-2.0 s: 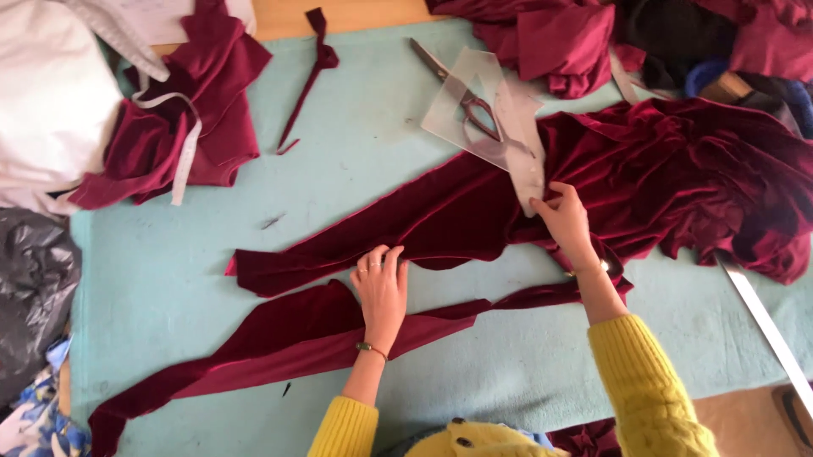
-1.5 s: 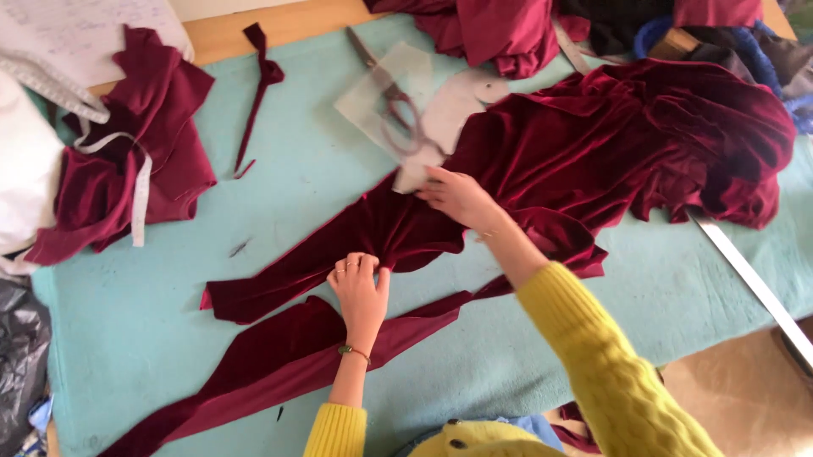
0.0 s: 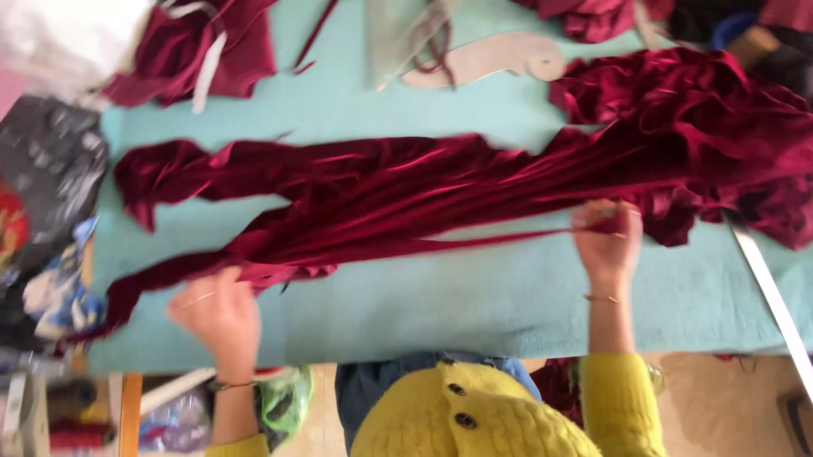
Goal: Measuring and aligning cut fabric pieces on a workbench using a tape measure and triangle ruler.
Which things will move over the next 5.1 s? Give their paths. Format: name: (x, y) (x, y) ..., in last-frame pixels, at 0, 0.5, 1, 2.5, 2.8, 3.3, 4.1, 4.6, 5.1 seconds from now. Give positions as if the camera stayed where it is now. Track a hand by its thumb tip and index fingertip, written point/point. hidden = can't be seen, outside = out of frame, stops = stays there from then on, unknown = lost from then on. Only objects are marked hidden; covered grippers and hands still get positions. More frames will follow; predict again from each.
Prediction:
large burgundy velvet fabric: (495, 184) (487, 196) (464, 199) (440, 212) (455, 203) (453, 205) (439, 218) (422, 224) (425, 213)
metal tailor's scissors: (434, 32) (434, 32) (434, 32) (574, 136) (690, 314) (577, 384) (534, 371) (545, 240) (474, 110)
left hand: (243, 279)/(241, 272) (344, 328)/(313, 322) (494, 314)/(491, 299) (482, 295)/(469, 307) (481, 305)/(467, 316) (484, 322)/(479, 321) outside/(23, 398) (150, 364)/(138, 376) (338, 163)/(327, 137)
right hand: (620, 205)/(620, 210) (592, 272)/(572, 268) (609, 292)/(612, 268) (598, 179)/(609, 152) (677, 362)/(647, 306) (592, 391)/(565, 408) (540, 377)/(515, 346) (531, 267)/(538, 224) (479, 137)/(472, 98)

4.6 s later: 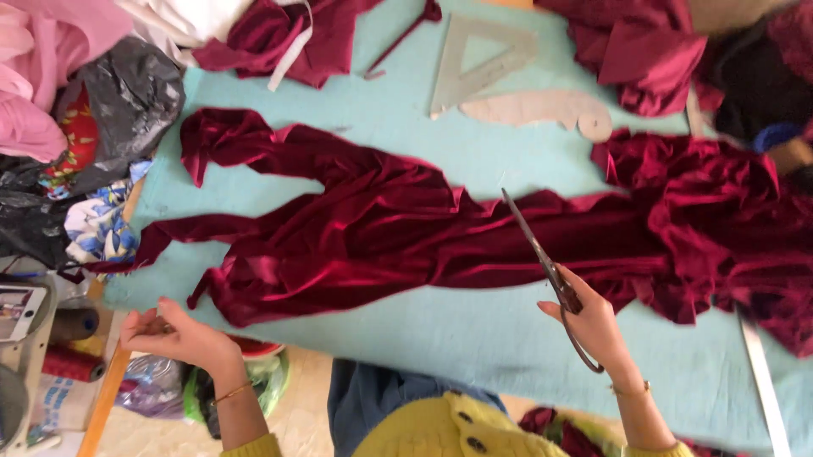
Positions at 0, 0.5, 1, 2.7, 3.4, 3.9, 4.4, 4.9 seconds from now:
large burgundy velvet fabric: (445, 241) (448, 234) (444, 209) (341, 319) (395, 96) (463, 146) (501, 211) (486, 207)
long burgundy velvet strip: (191, 228) (191, 228) (191, 228) (191, 228) (191, 228) (191, 228) (191, 228) (209, 228)
metal tailor's scissors: (559, 282) (515, 149) (494, 118) stops
left hand: (170, 304)/(157, 312) (380, 168)/(376, 142) (264, 118)/(236, 82) (162, 291)/(184, 273) outside (207, 214)/(251, 236) (368, 313)/(358, 293) (288, 241)/(284, 225)
right hand: (539, 306)/(553, 268) (513, 176)/(515, 140) (559, 207)/(574, 182) unknown

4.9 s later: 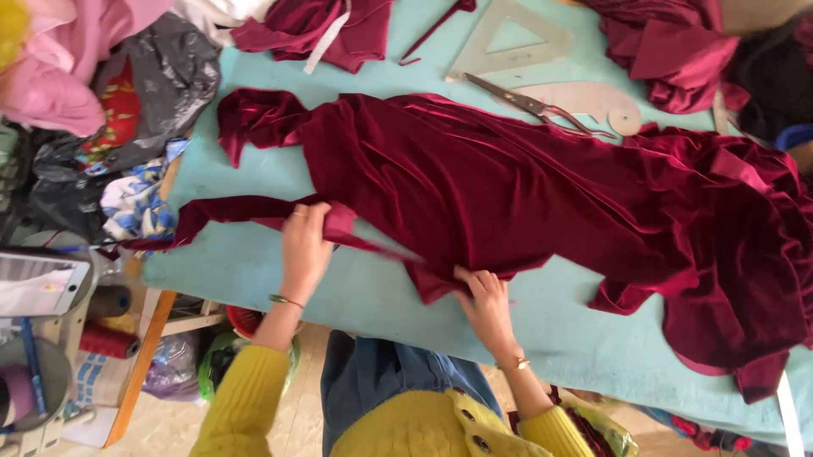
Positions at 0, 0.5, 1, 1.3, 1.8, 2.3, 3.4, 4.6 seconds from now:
large burgundy velvet fabric: (521, 197) (499, 206) (486, 223) (473, 243) (487, 232) (486, 224) (461, 184) (456, 203)
long burgundy velvet strip: (254, 209) (206, 226) (216, 215) stops
left hand: (327, 225)/(325, 209) (317, 235)/(293, 214) (273, 281)/(270, 283) (253, 335)/(248, 334) (326, 139)/(330, 130) (269, 77)/(267, 75) (270, 49)/(271, 51) (283, 318)/(278, 310)
right hand: (453, 296)/(461, 268) (550, 328)/(547, 320) (531, 351)/(526, 342) (513, 369)/(500, 365) (536, 284)/(532, 258) (615, 170)/(622, 151) (663, 129)/(660, 127) (522, 328)/(516, 333)

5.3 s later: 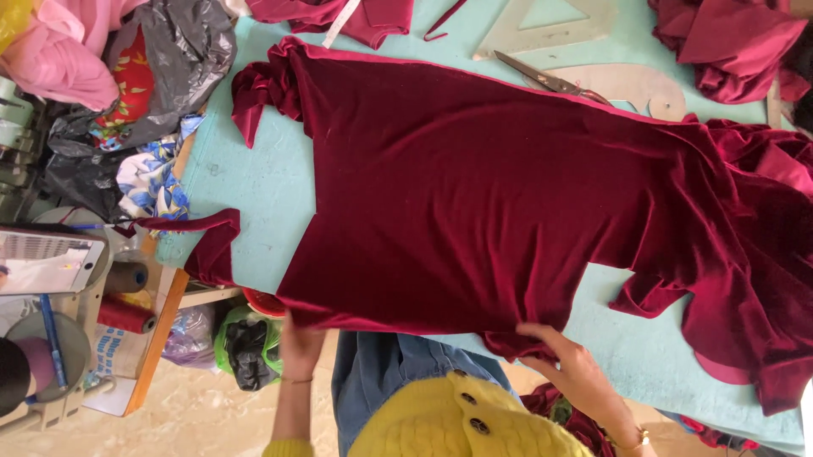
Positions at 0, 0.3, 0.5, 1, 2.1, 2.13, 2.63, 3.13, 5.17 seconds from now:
large burgundy velvet fabric: (483, 197) (476, 211) (486, 211) (517, 157) (489, 142) (488, 142) (496, 141) (492, 144) (514, 74)
long burgundy velvet strip: (213, 244) (210, 248) (214, 250) (266, 170) (257, 188) (250, 183) (265, 95) stops
left hand: (286, 311)/(295, 306) (216, 346)/(219, 353) (170, 333)/(193, 346) outside (272, 125)/(277, 137) (259, 108)/(265, 121) (355, 149)/(347, 141) (347, 163)/(333, 158) (275, 3)/outside
right hand: (525, 361)/(519, 331) (539, 379)/(537, 363) (553, 373)/(553, 364) (642, 166)/(634, 162) (585, 249)/(593, 250) (584, 250)/(592, 251) (594, 242)/(600, 242) (615, 223)/(625, 208) (786, 186)/(791, 182)

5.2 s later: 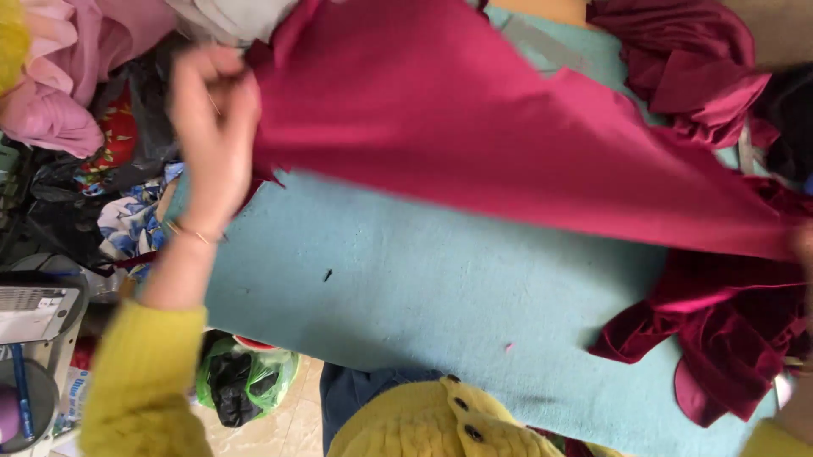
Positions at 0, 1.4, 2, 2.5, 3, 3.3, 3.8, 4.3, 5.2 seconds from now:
large burgundy velvet fabric: (483, 140) (466, 221) (463, 222) (461, 226) (459, 229) (458, 230) (462, 239) (454, 234) (453, 234)
left hand: (247, 80)/(237, 64) (315, 229)/(307, 229) (297, 219)/(302, 228) (288, 237)/(291, 247) (313, 245)/(308, 248) (298, 251)/(296, 259) (300, 265)/(297, 270) (297, 267)/(290, 277) (313, 292)/(325, 287)
right hand: (755, 245)/(760, 242) (586, 260)/(590, 255) (597, 244)/(595, 245) (597, 252)/(596, 252) (576, 261)/(577, 265) (593, 263)/(594, 264) (600, 277)/(603, 282) (643, 354)/(645, 348) (606, 325)/(595, 311)

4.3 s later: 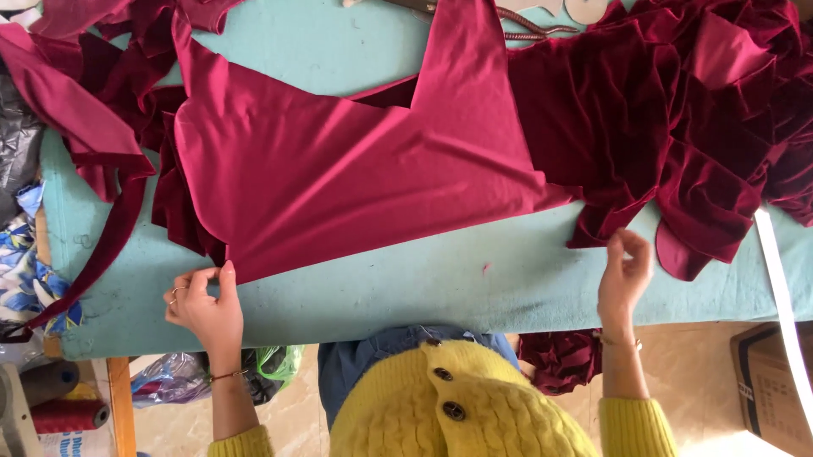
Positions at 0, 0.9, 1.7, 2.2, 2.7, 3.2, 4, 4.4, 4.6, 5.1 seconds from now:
large burgundy velvet fabric: (394, 171) (390, 173) (430, 253) (387, 35) (412, 82) (415, 159) (414, 183) (410, 180) stops
left hand: (228, 267)/(225, 279) (249, 293)/(268, 278) (187, 305)/(194, 276) outside (124, 132)/(135, 181) (232, 230)/(223, 253) (328, 191)/(304, 156) (278, 177)/(243, 145) (281, 181)/(244, 151) (367, 229)/(335, 195)
right hand: (618, 240)/(619, 233) (576, 222)/(562, 209) (656, 191)/(707, 172) outside (662, 112)/(689, 104) (642, 176)/(644, 193) (484, 185)/(500, 150) (479, 183)/(494, 148) (482, 184)/(497, 149) (574, 262)/(605, 236)

